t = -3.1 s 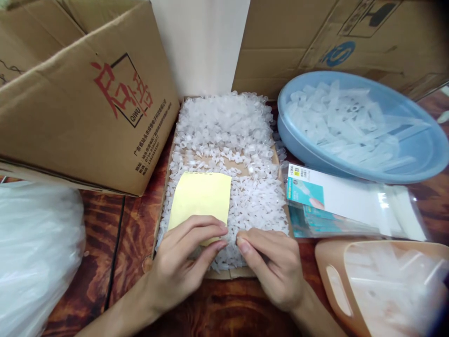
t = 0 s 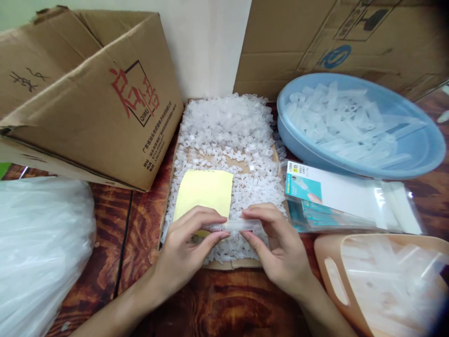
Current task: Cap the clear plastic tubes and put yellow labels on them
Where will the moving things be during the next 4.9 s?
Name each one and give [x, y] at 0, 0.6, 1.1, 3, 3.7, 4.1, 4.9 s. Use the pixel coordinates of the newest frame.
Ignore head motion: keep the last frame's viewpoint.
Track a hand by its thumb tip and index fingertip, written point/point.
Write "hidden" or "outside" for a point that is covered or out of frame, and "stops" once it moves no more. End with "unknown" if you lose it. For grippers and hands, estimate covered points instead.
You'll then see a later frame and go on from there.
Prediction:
clear plastic tube: [236, 226] [239, 227] [245, 239] [291, 228] [266, 239] [260, 250] [256, 259]
small clear plastic cap: [214, 227] [219, 227] [221, 234] hidden hidden hidden hidden
yellow label sheet: [203, 201] [203, 201] [203, 201] [208, 218] [212, 239] [209, 246] [214, 247]
left hand: [224, 232]/[228, 222] [224, 233]/[229, 222] [222, 236]/[234, 227] [195, 204]/[194, 180] [218, 232]/[233, 223] [223, 232]/[232, 227] [222, 228]/[232, 228]
right hand: [245, 230]/[243, 214] [246, 228]/[243, 220] [246, 252]/[243, 231] [272, 210]/[258, 208] [235, 225]/[228, 234] [232, 235]/[225, 240] [236, 236]/[229, 247]

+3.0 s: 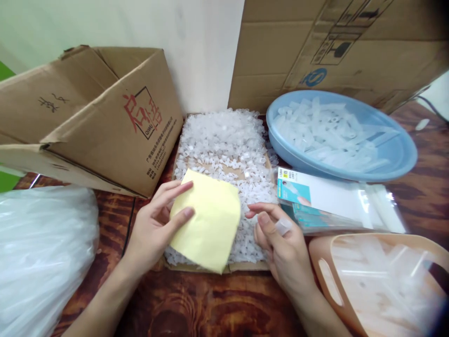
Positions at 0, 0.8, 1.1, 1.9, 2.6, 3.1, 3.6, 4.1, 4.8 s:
clear plastic tube: [281, 227] [259, 239] [254, 250] [250, 258] [250, 254] [250, 256] [251, 256] [236, 245] [236, 245]
yellow label sheet: [206, 220] [209, 241] [206, 247] [211, 248] [209, 246] [208, 248] [208, 250] [204, 247] [204, 247]
left hand: [193, 207]/[192, 186] [215, 233]/[228, 224] [219, 233]/[227, 227] [218, 229]/[227, 228] [217, 228]/[224, 229] [219, 228]/[224, 226] [217, 231]/[223, 231] [229, 245]/[227, 250] [227, 242]/[228, 245]
right hand: [262, 211]/[251, 210] [230, 226]/[224, 236] [227, 236]/[222, 242] [231, 238]/[225, 248] [231, 236]/[221, 238] [231, 237]/[225, 245] [231, 236]/[224, 236] [233, 239]/[223, 237] [233, 238]/[222, 238]

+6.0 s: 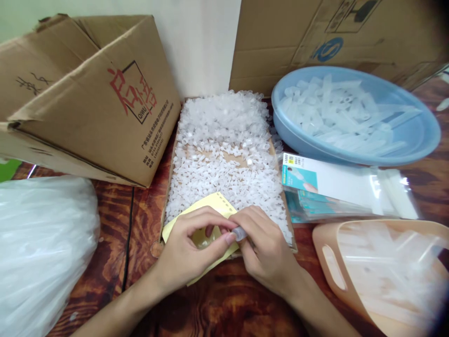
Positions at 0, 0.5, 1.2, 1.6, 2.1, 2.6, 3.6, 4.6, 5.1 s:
left hand: [234, 234]/[239, 230] [236, 235]/[240, 235] [234, 235]/[240, 234] [235, 236]/[239, 235] [237, 238]/[237, 236] [235, 237]/[239, 233] [234, 234]/[240, 233] [241, 238]/[241, 244] [240, 239]/[242, 238]

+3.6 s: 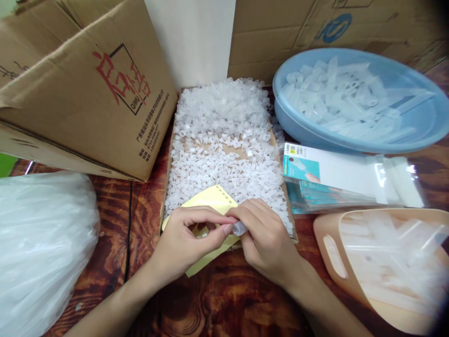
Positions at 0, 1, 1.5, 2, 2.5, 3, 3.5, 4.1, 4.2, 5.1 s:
clear plastic tube: [239, 228] [240, 231] [241, 230] [241, 230] [242, 229] [248, 231] [233, 237] [235, 247] [233, 251] [236, 277]
small clear plastic cap: hidden hidden hidden hidden hidden hidden hidden [233, 274] [232, 277] [236, 302]
left hand: [233, 226]/[239, 225] [241, 230]/[240, 235] [239, 231]/[242, 230] [235, 230]/[239, 232] [237, 231]/[243, 229] [227, 236]/[230, 217] [229, 236]/[230, 222] [231, 237]/[230, 225] [231, 238]/[230, 228] [240, 271]/[231, 265]
right hand: [243, 224]/[228, 222] [241, 223]/[229, 223] [239, 223]/[227, 222] [240, 224]/[226, 223] [241, 222]/[228, 223] [233, 236]/[225, 218] [221, 251]/[222, 247] [217, 263]/[243, 220] [216, 269]/[243, 225] [219, 306]/[239, 266]

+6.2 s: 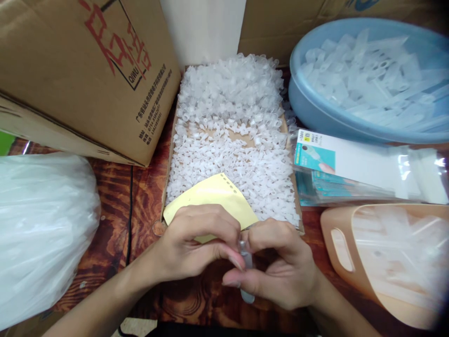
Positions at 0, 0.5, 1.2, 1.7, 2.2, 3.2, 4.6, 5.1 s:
clear plastic tube: [246, 271] [248, 269] [249, 273] [251, 272] [254, 277] hidden hidden hidden
small clear plastic cap: [248, 297] [251, 297] [252, 299] [257, 299] [261, 305] hidden hidden hidden
left hand: [249, 271]/[238, 258] [251, 268]/[241, 251] [252, 273]/[246, 259] [253, 273]/[241, 259] [254, 270]/[244, 259] [206, 220]/[211, 230] unknown
right hand: [223, 288]/[246, 262] [225, 288]/[247, 253] [225, 280]/[247, 258] [226, 276]/[252, 257] [226, 287]/[248, 265] outside [298, 185]/[292, 168] unknown

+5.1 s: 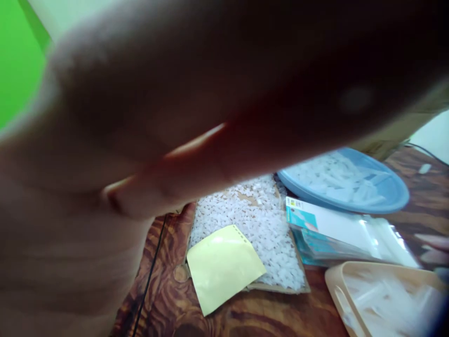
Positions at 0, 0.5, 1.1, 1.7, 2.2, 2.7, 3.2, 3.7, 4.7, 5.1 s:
clear plastic tube: hidden hidden [263, 246] [249, 245] [250, 255] [250, 253] [264, 248] [289, 245] [264, 258] [250, 257]
small white plastic plug: hidden hidden hidden [234, 236] [234, 246] [240, 247] [258, 243] hidden hidden hidden

